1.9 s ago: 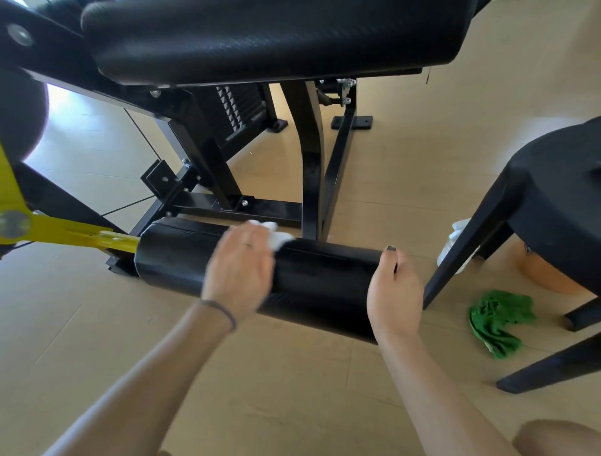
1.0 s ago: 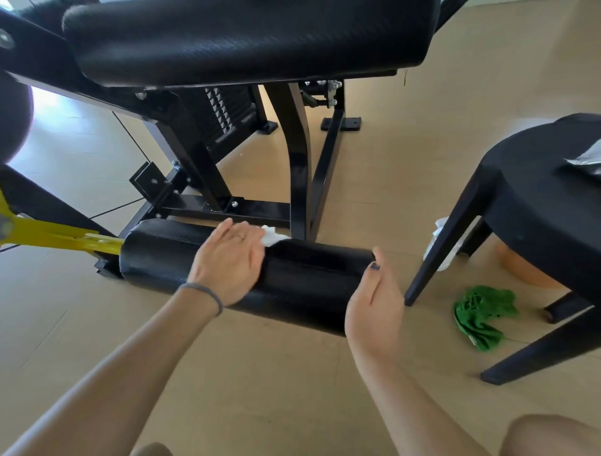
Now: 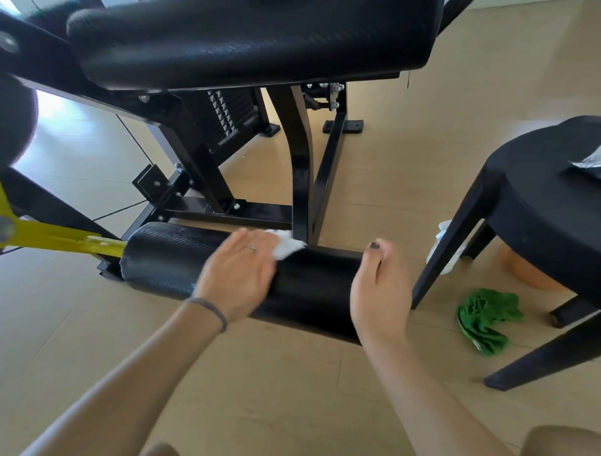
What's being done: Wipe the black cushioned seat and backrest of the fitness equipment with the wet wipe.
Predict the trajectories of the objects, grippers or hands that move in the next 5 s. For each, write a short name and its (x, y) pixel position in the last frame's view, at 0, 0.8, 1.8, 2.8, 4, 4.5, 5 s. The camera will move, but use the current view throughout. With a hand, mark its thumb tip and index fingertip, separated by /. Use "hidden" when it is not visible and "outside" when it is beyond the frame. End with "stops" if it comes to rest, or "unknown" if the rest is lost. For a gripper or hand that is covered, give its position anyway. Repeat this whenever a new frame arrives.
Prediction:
white wet wipe: (285, 244) (170, 227) (208, 227) (351, 243) (213, 233) (278, 245) (333, 260)
black cylindrical leg roller pad: (255, 279) (247, 280) (247, 281) (245, 276) (249, 279) (244, 277) (241, 276)
left hand: (265, 254)/(281, 239) (171, 247)/(168, 235) (197, 239)/(208, 229) (351, 283)/(355, 253) (201, 243)/(207, 230) (259, 264)/(278, 239) (324, 287)/(324, 255)
right hand: (377, 246)/(364, 255) (363, 278)/(369, 255) (377, 250)/(360, 270) (387, 237)/(365, 254) (362, 258)/(364, 248) (367, 260)/(365, 246) (359, 281)/(360, 261)

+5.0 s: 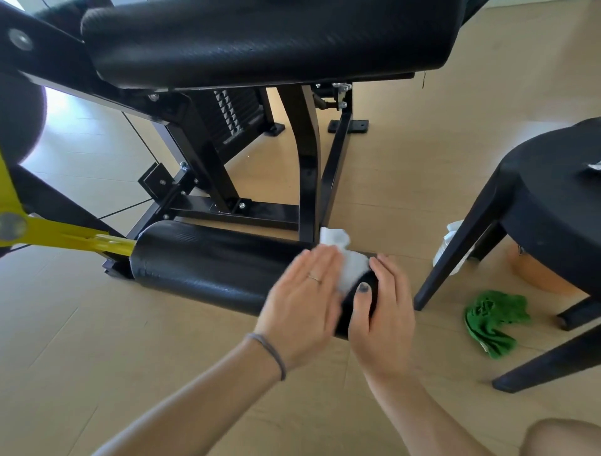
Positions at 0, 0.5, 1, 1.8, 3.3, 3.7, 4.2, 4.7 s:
white wet wipe: (345, 260) (307, 245) (307, 243) (328, 247) (314, 264) (312, 256) (172, 237) (169, 233)
left hand: (335, 288)/(334, 255) (297, 258)/(296, 237) (299, 252)/(301, 234) (315, 268)/(331, 248) (230, 241)/(235, 230) (350, 256)/(359, 237) (194, 230)/(204, 222) (184, 235)/(190, 230)
right hand: (371, 281)/(371, 262) (378, 272)/(384, 251) (383, 254)/(370, 254) (380, 262)/(378, 245) (372, 258)/(372, 240) (384, 258)/(376, 240) stops

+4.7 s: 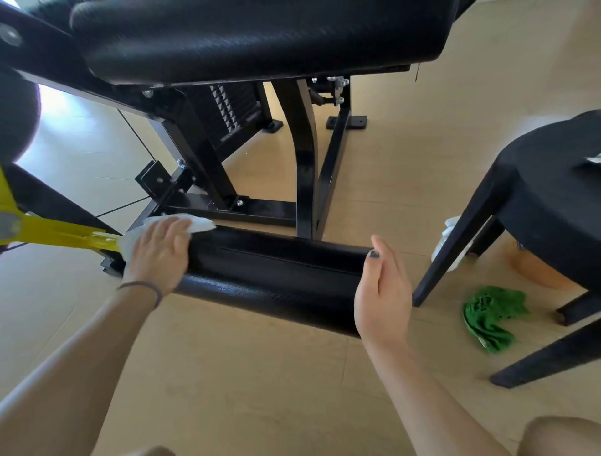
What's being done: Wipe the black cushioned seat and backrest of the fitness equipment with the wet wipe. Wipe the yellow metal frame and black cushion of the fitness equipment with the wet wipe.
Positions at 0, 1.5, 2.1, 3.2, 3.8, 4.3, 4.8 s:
white wet wipe: (164, 230) (257, 242) hidden hidden hidden hidden hidden
black cylindrical leg roller pad: (252, 275) (250, 270) (287, 300) (287, 300) (287, 300) hidden hidden
left hand: (180, 233)/(186, 227) (277, 246)/(284, 246) unknown
right hand: (377, 255)/(375, 236) (361, 239)/(355, 238) unknown

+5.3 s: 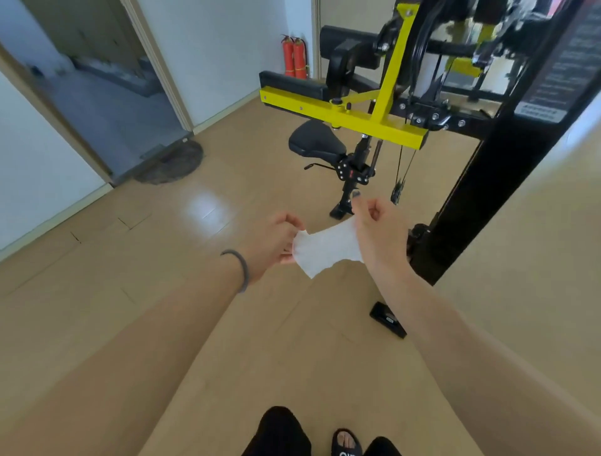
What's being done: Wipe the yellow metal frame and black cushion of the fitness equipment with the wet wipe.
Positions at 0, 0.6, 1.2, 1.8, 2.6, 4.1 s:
white wet wipe: (327, 248) (292, 120) (305, 83) (312, 86) (320, 92) (298, 89)
left hand: (292, 237)/(304, 230) (285, 111)/(276, 117) (296, 76)/(296, 74) (315, 86)/(327, 77) (320, 95)/(332, 87) (296, 91)/(298, 88)
right hand: (354, 194)/(358, 218) (317, 98)/(315, 116) (323, 59)/(323, 76) (335, 72)/(328, 80) (341, 85)/(327, 91) (340, 87)/(326, 91)

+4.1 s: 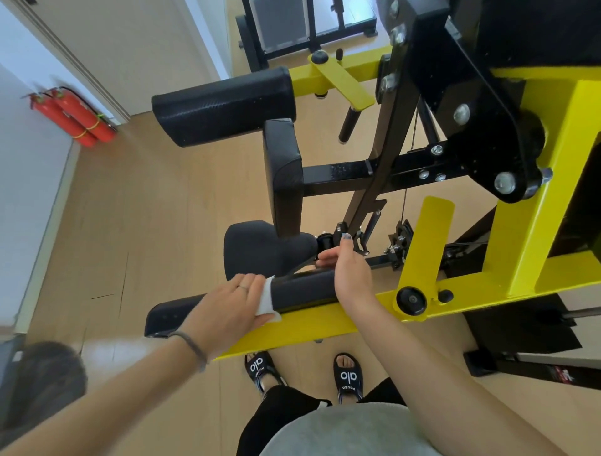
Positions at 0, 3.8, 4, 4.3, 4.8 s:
white wet wipe: (266, 297) (179, 321) (184, 316) (183, 304) (239, 300)
left hand: (274, 315)/(257, 288) (178, 321)/(187, 314) (180, 312)/(194, 307) (184, 306)/(192, 308) (238, 312)/(244, 275)
right hand: (349, 237)/(318, 256) (267, 268)/(272, 285) (267, 268)/(272, 285) (266, 269)/(275, 282) (281, 264)/(289, 278)

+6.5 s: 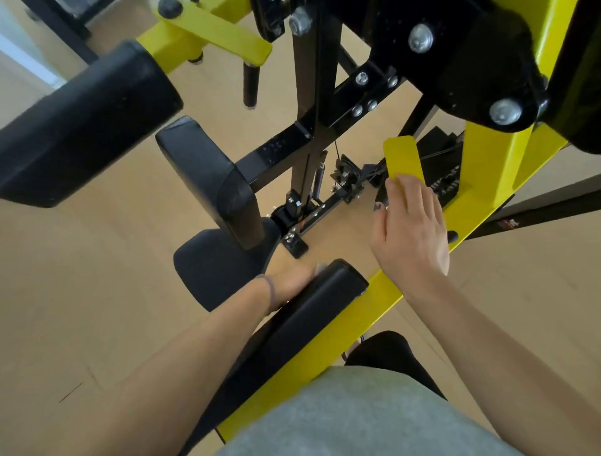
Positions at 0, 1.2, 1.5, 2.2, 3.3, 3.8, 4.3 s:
white wet wipe: (319, 269) (313, 296) (311, 303) (371, 220) hidden hidden (380, 197)
right hand: (386, 204)/(396, 183) (380, 222)/(389, 190) (381, 218)/(389, 188) (400, 191)/(406, 166) (416, 153)/(420, 144) (402, 153)/(418, 136) (396, 152)/(420, 134)

